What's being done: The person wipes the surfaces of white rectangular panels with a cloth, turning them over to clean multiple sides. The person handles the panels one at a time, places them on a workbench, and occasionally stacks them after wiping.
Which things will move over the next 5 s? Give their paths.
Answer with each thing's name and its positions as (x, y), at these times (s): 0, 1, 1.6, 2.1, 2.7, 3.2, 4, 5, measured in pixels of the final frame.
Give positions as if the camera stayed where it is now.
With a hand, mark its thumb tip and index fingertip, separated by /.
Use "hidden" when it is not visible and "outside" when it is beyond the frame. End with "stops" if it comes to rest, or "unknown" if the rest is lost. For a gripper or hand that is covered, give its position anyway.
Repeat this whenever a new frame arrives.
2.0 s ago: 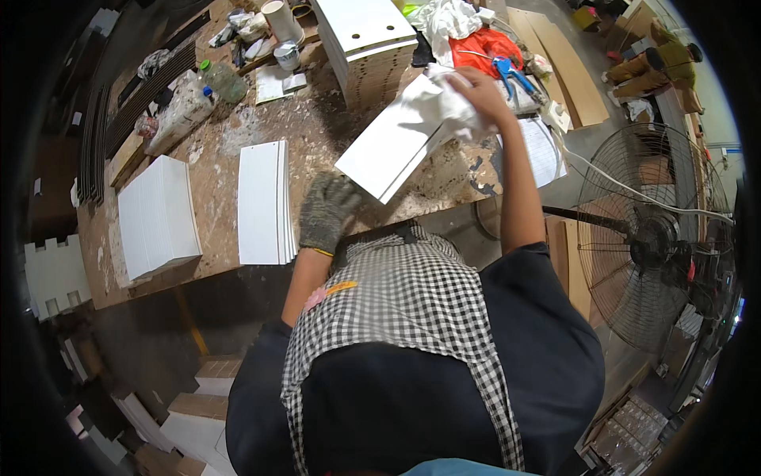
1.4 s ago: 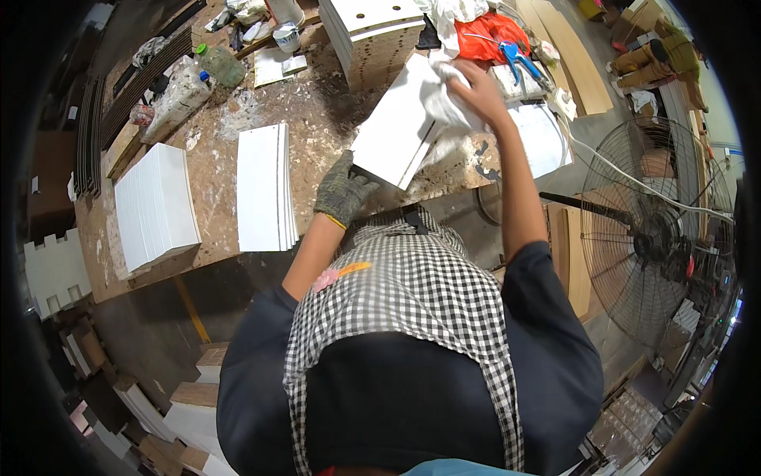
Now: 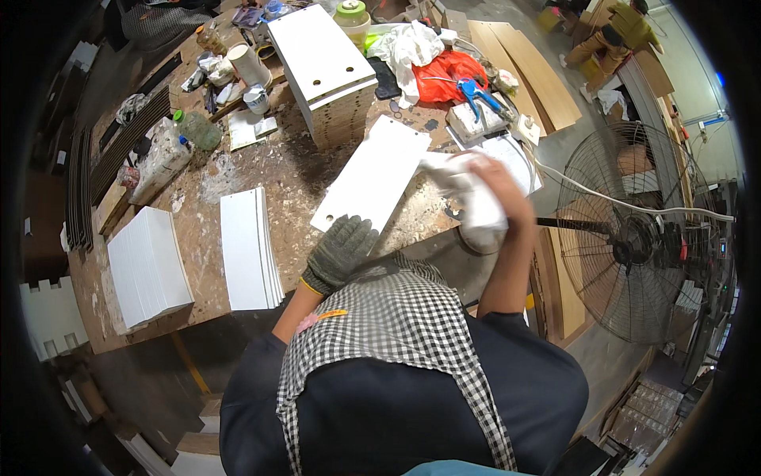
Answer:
white wiping cloth: (473, 196) (344, 246) (345, 220) (461, 201) (426, 210) (387, 125) (430, 204) (430, 204)
white drilled panel: (372, 176) (374, 177) (378, 162) (342, 200) (315, 48) (323, 45) (324, 44) (322, 56)
small metal blade: hidden hidden hidden hidden hidden hidden (477, 116) (366, 39)
left hand: (370, 254)/(374, 230) (312, 221)/(326, 218) (352, 235)/(340, 231) (269, 228)/(282, 220) (285, 93)/(293, 93) (316, 97)/(300, 79) (301, 80)/(288, 70) (330, 71)/(288, 56)
right hand: (468, 166)/(454, 168) (347, 269)/(328, 255) (340, 230)/(336, 208) (482, 174)/(468, 184) (445, 180)/(436, 183) (370, 82)/(375, 63) (473, 125)/(473, 130) (373, 44)/(359, 35)

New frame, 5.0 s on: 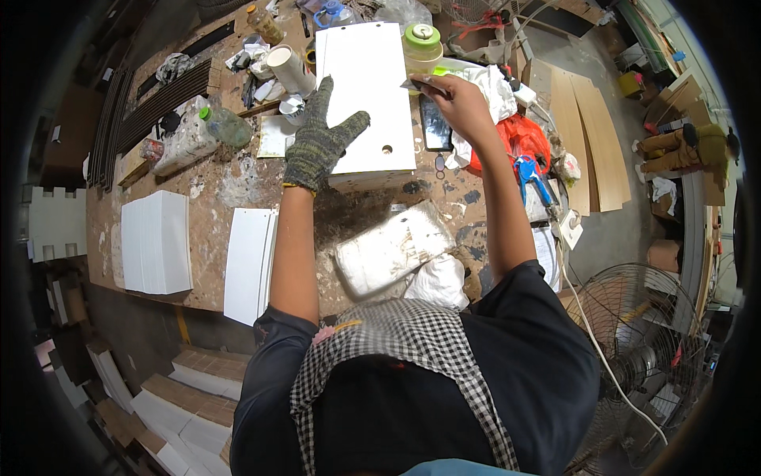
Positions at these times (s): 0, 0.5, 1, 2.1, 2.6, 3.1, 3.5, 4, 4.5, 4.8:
small metal blade: (423, 86) (432, 89) (436, 101) (434, 130) (438, 134) (436, 136) (436, 138) (435, 140) (463, 144) (426, 178)
right hand: (429, 95)/(417, 78) (434, 96)/(423, 83) (434, 104)/(424, 94) (439, 138)/(426, 125) (446, 144)/(431, 133) (442, 148)/(426, 133) (445, 150)/(431, 136) (445, 153)/(430, 139) (452, 164)/(447, 134) (383, 187)/(407, 135)

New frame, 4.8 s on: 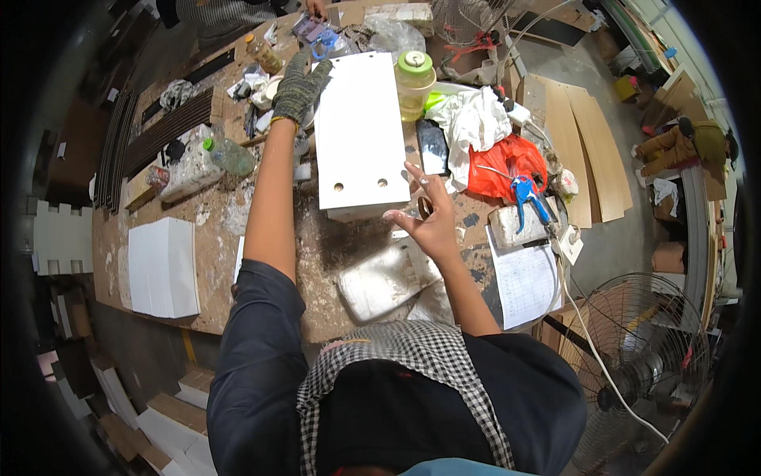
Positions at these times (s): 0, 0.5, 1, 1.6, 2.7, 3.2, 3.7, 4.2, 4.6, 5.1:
white wiping cloth: (433, 306) (433, 306) (433, 306) (433, 306) (439, 306) (503, 235) (455, 213) (374, 320) (489, 264) (420, 298)
white drilled panel: (240, 256) (240, 256) (240, 256) (256, 288) (400, 283) (401, 275) (394, 273) (405, 262) (402, 269) (404, 277)
small metal blade: (424, 207) (405, 188) (542, 219) hidden hidden hidden hidden hidden hidden hidden
left hand: (317, 67)/(307, 52) (310, 55)/(309, 46) (298, 109)/(304, 99) (272, 301)/(233, 283) (383, 319)/(359, 266) (371, 296)/(335, 253) (361, 297)/(364, 292) (369, 313)/(360, 284) (357, 291)/(360, 283) (333, 316)/(329, 294)
right hand: (383, 217)/(404, 165) (381, 189)/(394, 157) (535, 222)/(542, 217) (466, 247)/(477, 229) (446, 302)/(469, 276) (511, 222)/(521, 211) (456, 198)/(468, 192) (359, 332)/(353, 314) (509, 255)/(510, 248) (410, 311)/(395, 305)

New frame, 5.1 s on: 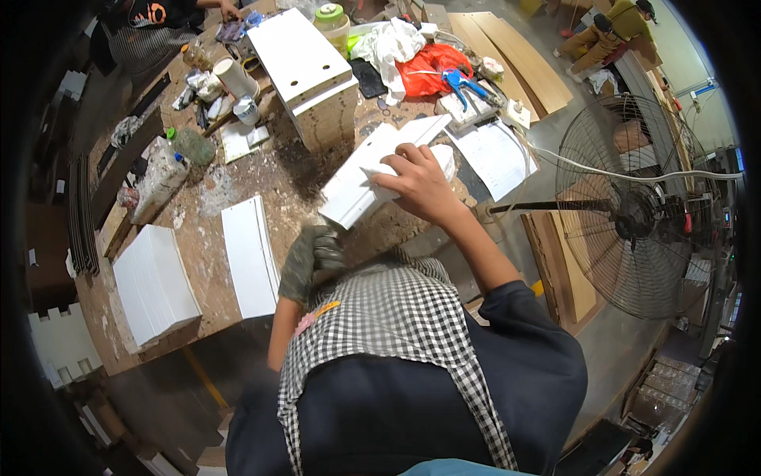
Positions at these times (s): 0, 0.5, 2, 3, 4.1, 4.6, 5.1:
white wiping cloth: (398, 176) (357, 189) (393, 245) (475, 205) (372, 254) (389, 156) (441, 196)
white drilled panel: (378, 170) (374, 165) (368, 179) (367, 183) (361, 181) (363, 187) (363, 195)
left hand: (327, 237)/(317, 223) (350, 231)/(340, 213) (323, 215)/(335, 212) (345, 245)/(349, 221) (333, 226)/(336, 219) (344, 254)/(338, 223) (338, 251)/(339, 233)
right hand: (394, 187)/(377, 178) (341, 187)/(338, 166) (398, 238)/(386, 233) (499, 186)/(502, 164) (386, 258)/(371, 250) (383, 170)/(379, 158) (430, 140)/(422, 150)

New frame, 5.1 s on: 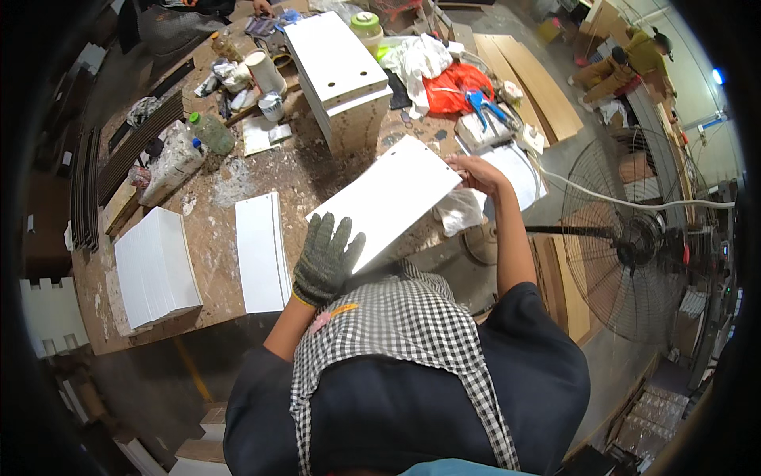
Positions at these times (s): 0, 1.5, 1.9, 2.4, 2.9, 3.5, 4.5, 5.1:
white wiping cloth: (460, 209) (437, 152) (437, 152) (437, 152) (446, 200) (469, 199) (404, 160) (421, 156)
white drilled panel: (386, 201) (341, 55) (333, 57) (345, 59) stops
white drilled panel: (258, 252) (258, 252) (258, 252) (258, 252) (276, 248) (324, 225) (385, 193) (386, 184)
left hand: (355, 254)/(360, 235) (303, 80)/(297, 67) (291, 44)/(292, 36) (277, 63)/(270, 56) (297, 284)/(250, 272) (312, 292)/(272, 248) (320, 226)/(336, 214) (342, 206)/(346, 204)
right hand: (452, 156)/(443, 164) (400, 63)/(394, 60) (378, 91)/(383, 69) (421, 99)/(413, 84) (447, 203)/(465, 184) (488, 185)/(493, 173) (391, 153)/(404, 129) (413, 166)/(417, 143)

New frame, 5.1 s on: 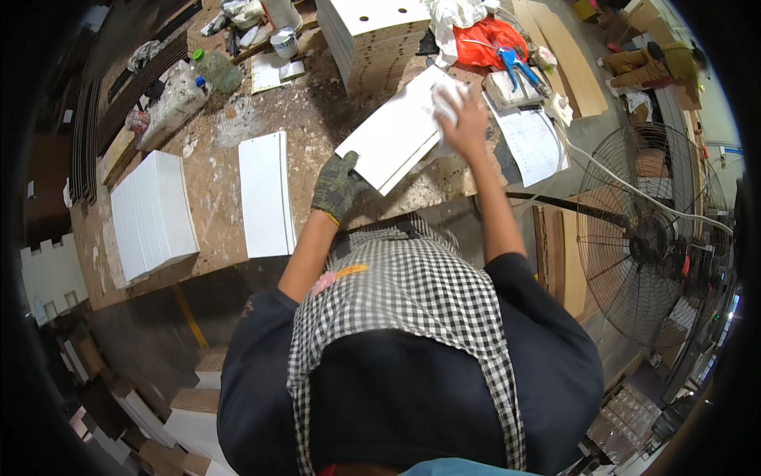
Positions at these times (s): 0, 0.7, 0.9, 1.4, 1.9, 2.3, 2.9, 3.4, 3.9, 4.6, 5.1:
white wiping cloth: (447, 105) (406, 135) (506, 109) (403, 134) (398, 128) (447, 138) (359, 170) (492, 150) (465, 173) (432, 64) (403, 101)
white drilled panel: (400, 131) (427, 114) (423, 133) (421, 131) (400, 146) (404, 141) (418, 115) (380, 145) outside outside outside
left hand: (352, 151)/(356, 149) (365, 182)/(358, 155) (378, 194)/(384, 170) (384, 186)/(387, 167) (352, 182)/(359, 176) (348, 158)/(352, 156) (367, 182)/(358, 167) (319, 179)/(321, 169) (281, 35)/(287, 28) (368, 41)/(355, 22) (320, 179)/(274, 162)
right hand: (433, 115)/(439, 91) (387, 151)/(381, 124) (515, 85)/(514, 83) (387, 130)/(388, 110) (378, 132)/(388, 100) (439, 123)/(436, 102) (358, 197)/(346, 178) (500, 122)/(485, 121) (470, 136)/(458, 142) (415, 33)/(423, 7) (454, 76)/(454, 69)

